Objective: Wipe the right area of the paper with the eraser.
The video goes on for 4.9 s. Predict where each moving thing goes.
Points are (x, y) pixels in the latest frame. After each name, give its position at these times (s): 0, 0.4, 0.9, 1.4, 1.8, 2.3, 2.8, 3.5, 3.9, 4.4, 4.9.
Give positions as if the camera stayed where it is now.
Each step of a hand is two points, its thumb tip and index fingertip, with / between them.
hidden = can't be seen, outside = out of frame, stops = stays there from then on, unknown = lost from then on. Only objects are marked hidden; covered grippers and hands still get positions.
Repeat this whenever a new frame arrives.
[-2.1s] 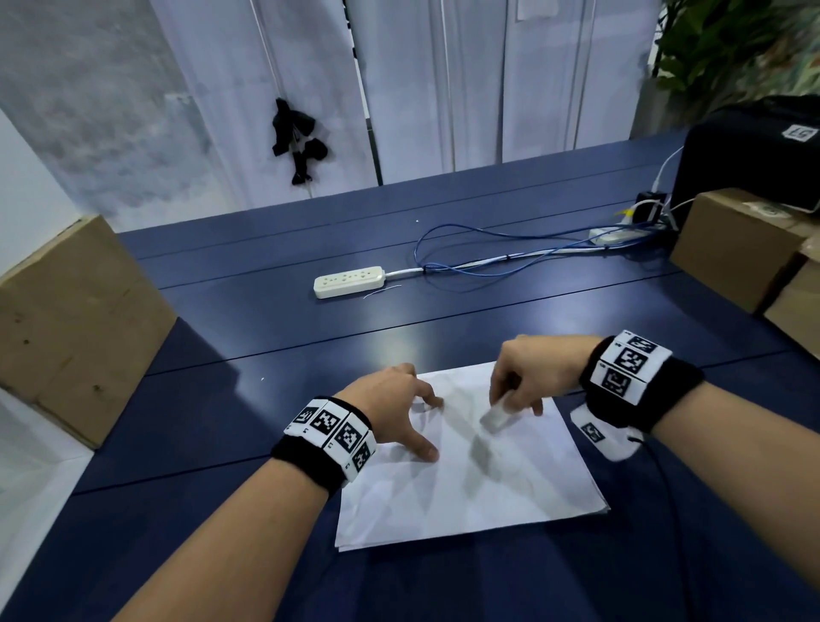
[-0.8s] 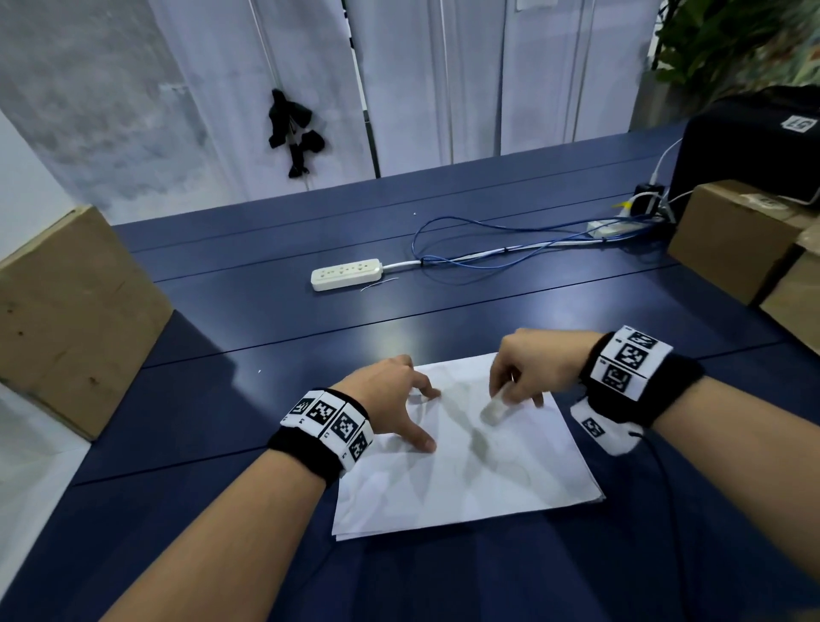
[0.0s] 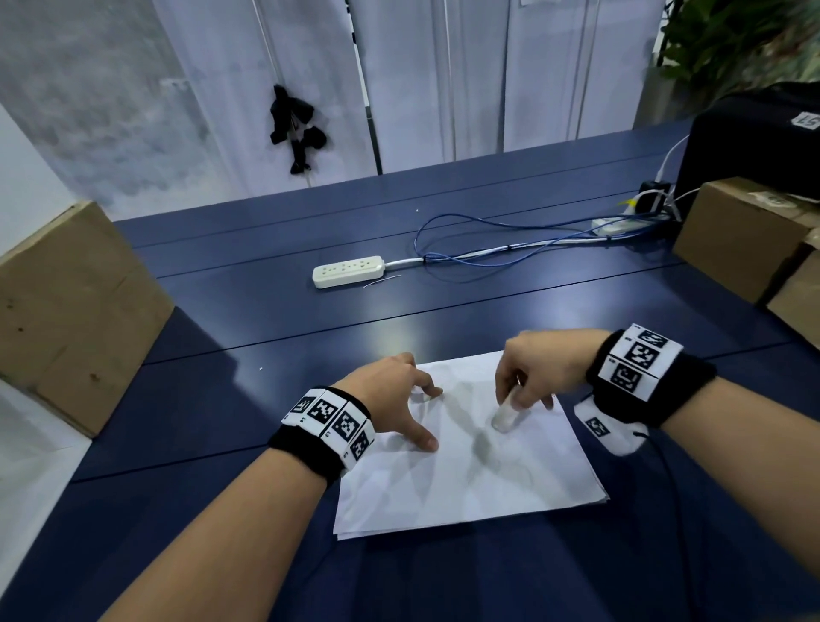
white eraser: (506, 414) (509, 416) (495, 375) (495, 354) (498, 353) (499, 362) (514, 416) (499, 360) (503, 354) (512, 392) (506, 394)
right hand: (508, 415)/(512, 407) (511, 412)/(513, 408) (500, 374)/(501, 375) (494, 358)/(498, 363) (503, 352)/(504, 361) (507, 359)/(503, 365) (517, 408)/(514, 405) (510, 357)/(504, 364) (506, 355)/(510, 361) (510, 390)/(515, 386) (500, 398)/(513, 390)

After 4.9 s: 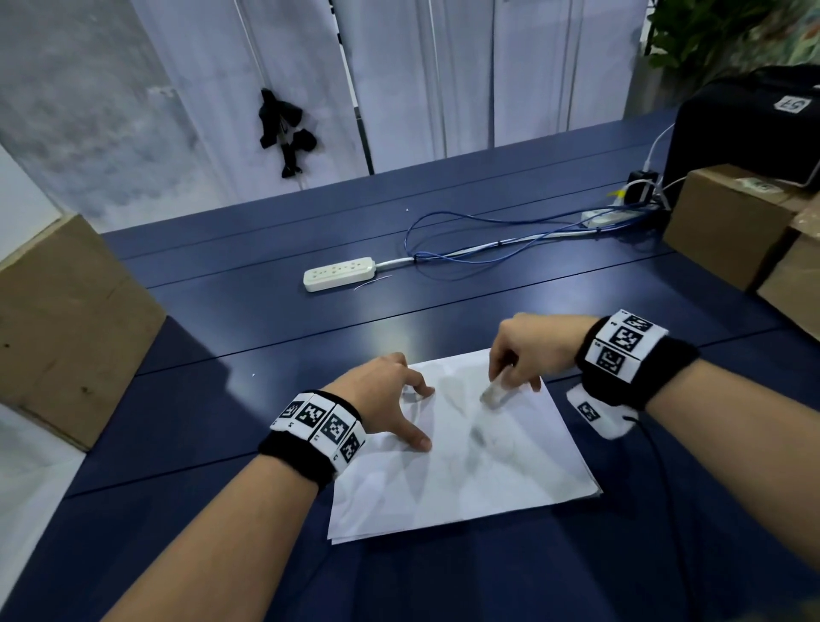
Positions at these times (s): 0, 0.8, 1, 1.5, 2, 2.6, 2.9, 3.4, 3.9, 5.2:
white eraser: (497, 391) (513, 398) (500, 348) (503, 382) (511, 406) (499, 351) (506, 382) (499, 351) (503, 360) (513, 387)
right hand: (491, 395)/(504, 387) (506, 400)/(513, 390) (502, 348)/(504, 353) (502, 386)/(506, 382) (503, 413)/(515, 398) (495, 354)/(504, 358) (500, 382)/(509, 376) (490, 357)/(504, 356) (499, 362)/(514, 363) (525, 385)/(522, 379)

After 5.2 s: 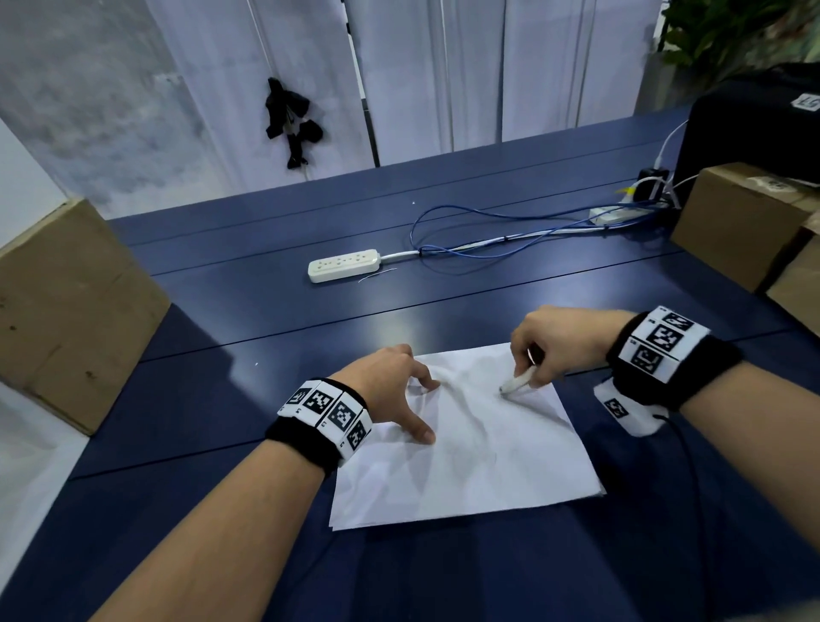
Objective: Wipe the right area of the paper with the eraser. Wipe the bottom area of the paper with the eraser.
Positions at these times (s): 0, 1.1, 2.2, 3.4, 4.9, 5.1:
white eraser: (516, 382) (512, 375) (516, 400) (468, 419) (474, 420) (480, 466)
left hand: (433, 442)/(432, 387) (464, 430)/(460, 369) (426, 483)/(424, 415) (425, 486)/(418, 425) stops
right hand: (529, 380)/(526, 374) (504, 376)/(518, 372) (504, 406)/(513, 399) (473, 425)/(472, 416) (476, 431)/(476, 423) (494, 463)/(477, 453)

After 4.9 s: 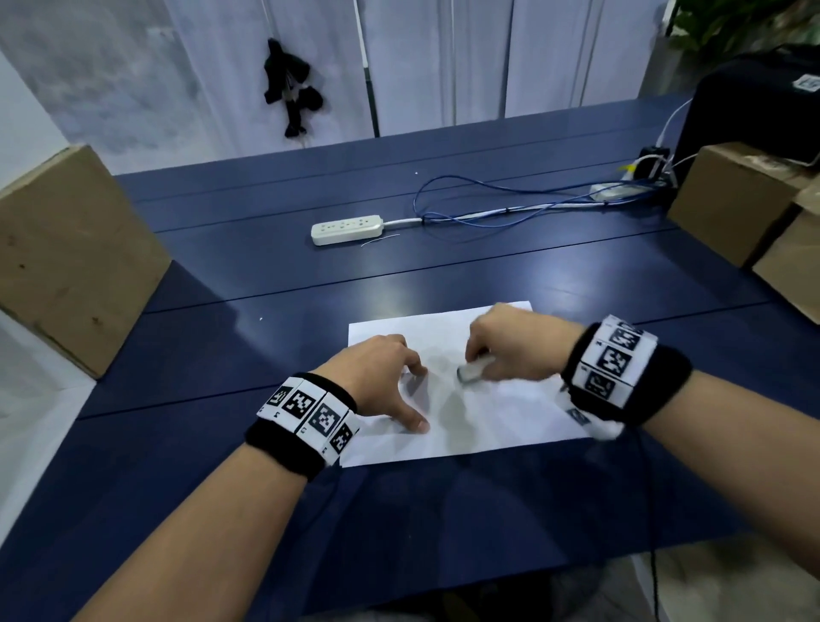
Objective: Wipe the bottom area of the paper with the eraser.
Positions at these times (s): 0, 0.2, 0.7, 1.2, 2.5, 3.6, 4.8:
white eraser: (474, 371) (479, 410) (480, 421) (478, 387) (480, 358) (482, 420) (493, 424)
right hand: (476, 379)/(476, 374) (492, 407)/(475, 400) (491, 425)/(473, 415) (488, 394)/(479, 386) (479, 368)/(482, 365) (495, 427)/(477, 419) (505, 427)/(488, 422)

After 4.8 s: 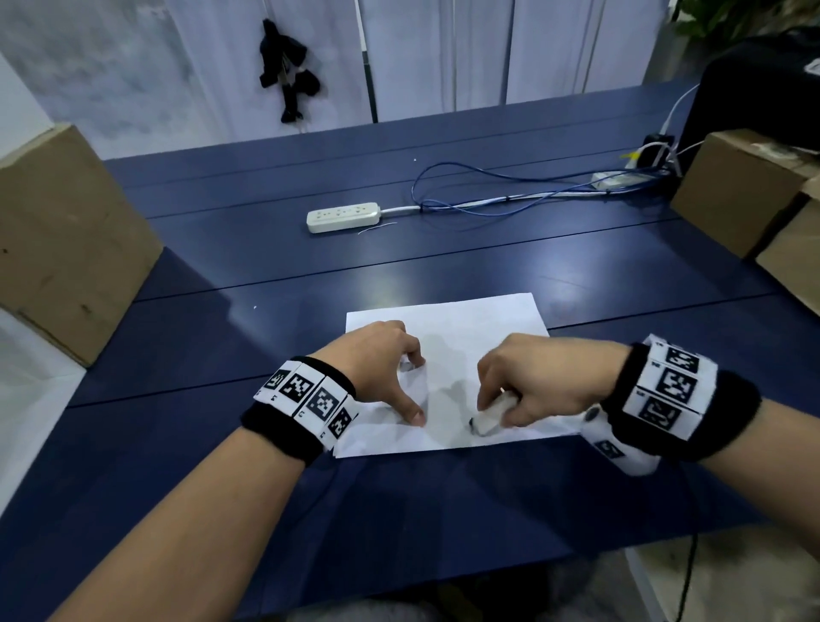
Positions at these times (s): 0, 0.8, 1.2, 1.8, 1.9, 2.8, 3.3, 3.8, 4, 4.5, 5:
white eraser: (491, 415) (501, 424) (493, 410) (493, 353) (497, 342) (499, 389) (507, 418) (494, 399) (492, 369) (501, 412) (505, 414)
left hand: (422, 421)/(417, 366) (421, 421)/(418, 366) (422, 421)/(420, 365) (444, 421)/(431, 365) (442, 421)/(431, 365) (444, 419)/(448, 365) stops
right hand: (503, 419)/(485, 414) (509, 425)/(491, 418) (501, 411)/(487, 404) (486, 362)/(499, 359) (491, 346)/(500, 346) (509, 390)/(492, 381) (522, 419)/(498, 412) (505, 405)/(487, 397) (500, 382)/(489, 372) (517, 409)/(493, 401) (518, 418)/(493, 408)

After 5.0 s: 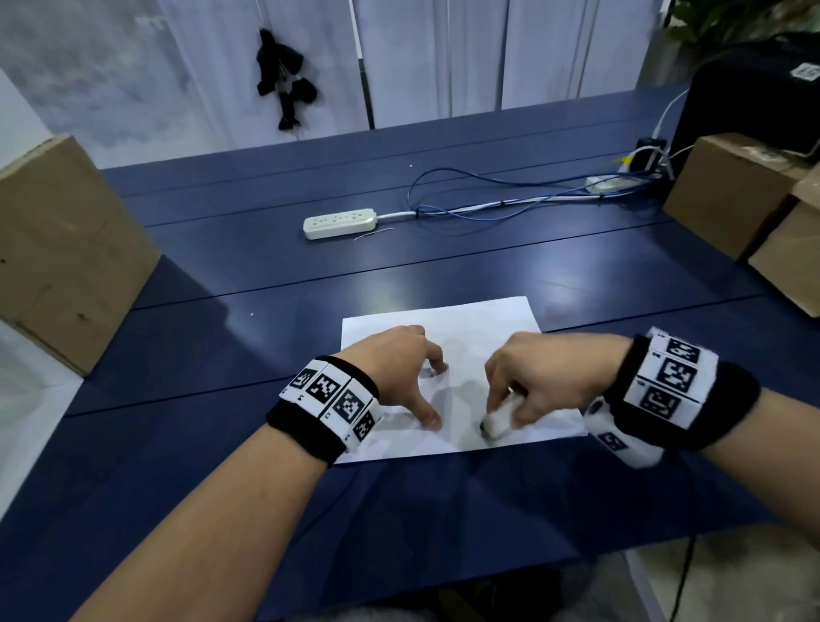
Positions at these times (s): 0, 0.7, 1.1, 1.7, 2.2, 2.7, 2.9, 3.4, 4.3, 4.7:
white eraser: (501, 418) (501, 387) (499, 384) (498, 393) (500, 359) (499, 378) (496, 380) (503, 352) (505, 361) (504, 352)
right hand: (513, 422)/(489, 412) (512, 392)/(499, 385) (508, 391)/(499, 380) (506, 399)/(497, 390) (497, 366)/(505, 357) (507, 385)/(498, 374) (506, 383)/(492, 374) (494, 358)/(505, 350) (508, 368)/(507, 358) (506, 357)/(509, 352)

